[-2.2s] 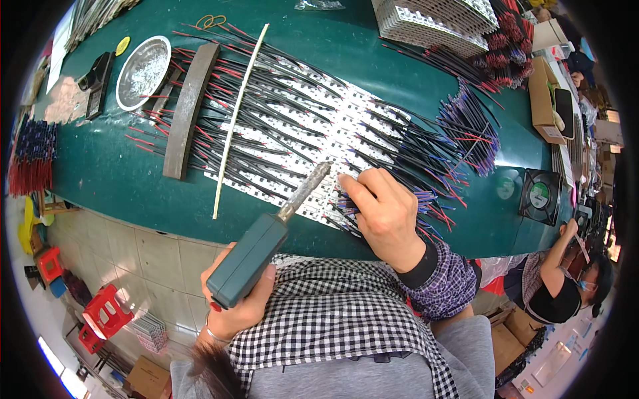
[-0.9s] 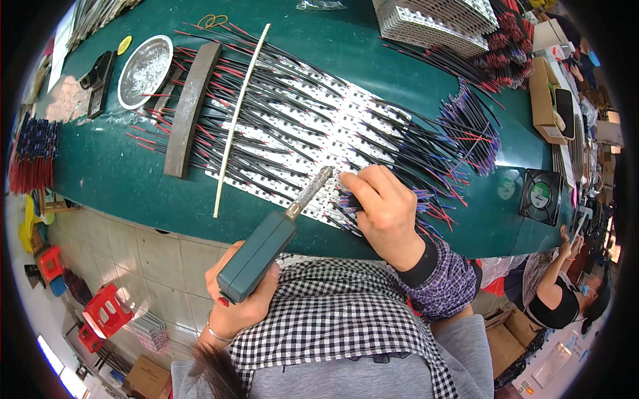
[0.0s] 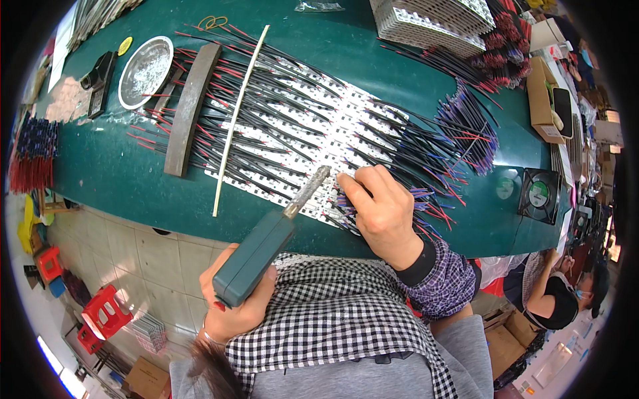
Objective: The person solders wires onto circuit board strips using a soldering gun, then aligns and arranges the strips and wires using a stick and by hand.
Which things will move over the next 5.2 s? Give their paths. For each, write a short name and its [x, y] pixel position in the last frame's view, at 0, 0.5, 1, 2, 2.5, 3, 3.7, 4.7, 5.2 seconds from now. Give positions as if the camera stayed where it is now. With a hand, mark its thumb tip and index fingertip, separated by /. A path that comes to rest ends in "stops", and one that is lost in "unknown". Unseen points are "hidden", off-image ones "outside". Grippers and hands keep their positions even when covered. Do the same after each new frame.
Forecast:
dark green soldering gun: [260, 251] [269, 243] [269, 244] [263, 247] [242, 246] [246, 252] [263, 255] stops
bunch of purple-tipped black wires: [384, 201] [383, 200] [381, 201] [383, 202] [386, 211] [381, 212] [380, 213] stops
right hand: [353, 196]/[347, 180] [364, 197]/[345, 172] [362, 193]/[345, 172] [356, 198]/[347, 180] [371, 211]/[351, 171] [357, 205]/[344, 184] [354, 205]/[341, 187] [358, 205]/[340, 187] [345, 206]/[340, 189]

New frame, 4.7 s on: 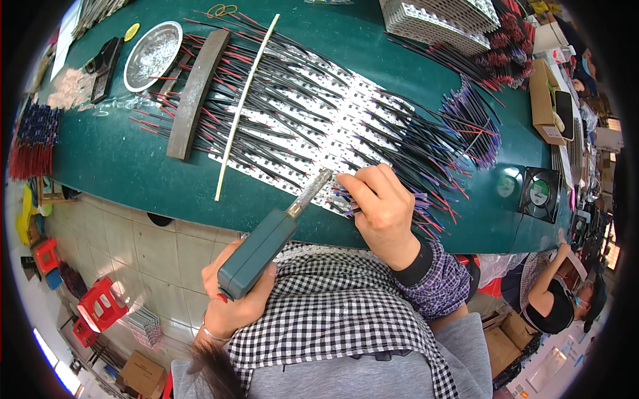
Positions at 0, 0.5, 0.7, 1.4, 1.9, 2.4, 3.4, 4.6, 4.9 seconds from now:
dark green soldering gun: [263, 247] [266, 247] [261, 250] [243, 252] [250, 254] [250, 254] [260, 254] [254, 258] [254, 258]
right hand: [362, 195]/[345, 176] [349, 196]/[345, 178] [349, 196]/[346, 178] [364, 203]/[349, 167] [352, 207]/[343, 187] [347, 209]/[340, 190] stops

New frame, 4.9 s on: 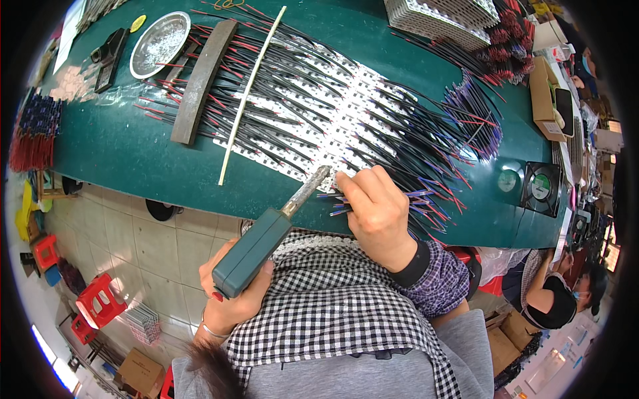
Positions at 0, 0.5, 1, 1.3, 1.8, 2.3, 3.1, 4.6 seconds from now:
dark green soldering gun: [257, 246] [264, 247] [235, 250] [233, 249] [230, 241] [226, 247] [231, 253] [255, 254]
bunch of purple-tipped black wires: [378, 199] [378, 199] [379, 199] [403, 207] [509, 203] [396, 218] [372, 198] [371, 208]
left hand: [265, 267]/[260, 249] [267, 267]/[263, 258] [257, 269]/[250, 257] [256, 272]/[240, 238] [251, 259]/[234, 231] [250, 263]/[234, 236] [255, 267]/[246, 253] [264, 273]/[260, 260]
right hand: [350, 195]/[346, 177] [351, 196]/[345, 178] [351, 197]/[344, 179] [395, 185]/[397, 165] [527, 194]/[532, 187] [372, 210]/[366, 194] [354, 194]/[351, 179] [350, 206]/[337, 190]

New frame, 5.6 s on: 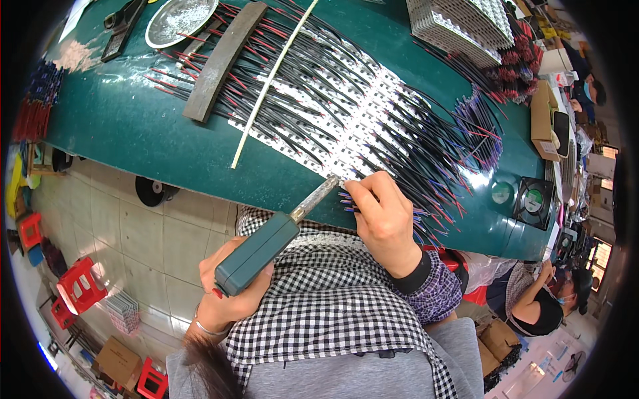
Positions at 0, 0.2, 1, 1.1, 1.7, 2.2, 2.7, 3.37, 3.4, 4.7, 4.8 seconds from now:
dark green soldering gun: [262, 248] [263, 248] [132, 170] [124, 141] [148, 77] stops
thin pale stick: [268, 80] [268, 80] [268, 80] [268, 80] [268, 80] [268, 80] [266, 67] [249, 66] [244, 66] [282, 166] [290, 161]
bunch of purple-tipped black wires: [379, 206] [380, 206] [380, 206] [384, 205] [505, 111] [470, 115] hidden hidden hidden hidden hidden
left hand: [265, 269]/[263, 254] [265, 269]/[264, 255] [157, 203]/[157, 171] [141, 165]/[149, 145] [151, 89]/[149, 100] [134, 108]/[118, 106] [219, 135]/[207, 117] [193, 154]/[198, 148] [193, 160]/[197, 153] [226, 270]/[239, 275] [232, 262]/[245, 268]
right hand: [361, 205]/[350, 184] [358, 201]/[352, 183] [359, 199]/[352, 183] [368, 197]/[364, 183] [498, 106]/[508, 107] [451, 111]/[460, 91] [452, 141]/[460, 104] [465, 127]/[472, 109] [468, 126]/[474, 111] [356, 169]/[357, 114] [359, 167]/[358, 111]

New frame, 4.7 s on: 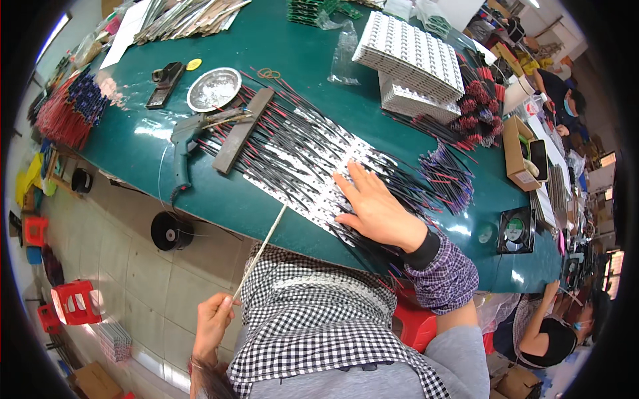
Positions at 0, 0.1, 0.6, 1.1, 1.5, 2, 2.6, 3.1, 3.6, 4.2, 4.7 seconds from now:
thin pale stick: [282, 212] [288, 209] [293, 201] [310, 181] [321, 157] [349, 177] [365, 192] [334, 180] [339, 174] [337, 167] [289, 131]
left hand: [228, 296]/[239, 304] [234, 291]/[244, 299] [248, 261]/[257, 274] [273, 226]/[277, 237] [294, 200]/[294, 202] [306, 236]/[322, 203] [319, 254]/[336, 218] [295, 234]/[309, 202] [300, 241]/[320, 190] [285, 251]/[312, 196] [249, 196]/[264, 161]

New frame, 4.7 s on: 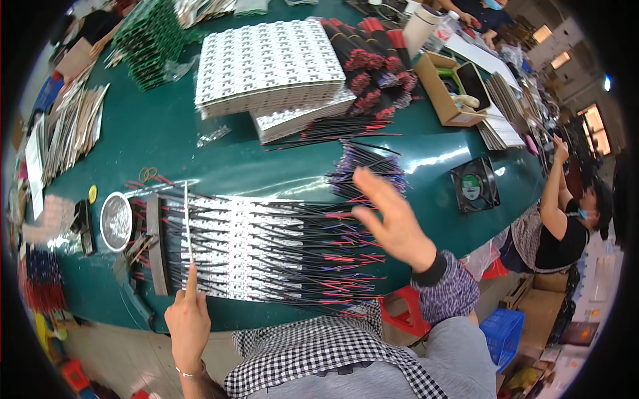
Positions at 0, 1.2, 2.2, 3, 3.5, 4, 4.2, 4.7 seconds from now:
dark green soldering gun: [125, 265] [129, 257] hidden hidden [123, 281] [161, 258] [172, 257] [198, 263]
thin pale stick: [189, 234] [189, 251] stops
bunch of purple-tipped black wires: hidden [373, 127] [365, 160] [286, 141] [278, 183] [278, 192] stops
left hand: [198, 298]/[190, 265] [128, 277]/[117, 275] [133, 290]/[129, 287] [86, 337]/[67, 317] [152, 311]/[131, 277] [188, 286]/[167, 255] [201, 282]/[176, 252] [222, 280]/[206, 266]
right hand: [355, 215]/[357, 177] [396, 149]/[388, 129] [359, 171]/[356, 160] [297, 167]/[296, 165] [271, 190]/[270, 178] [266, 200]/[265, 188] [264, 201]/[265, 191] [263, 202]/[268, 195]

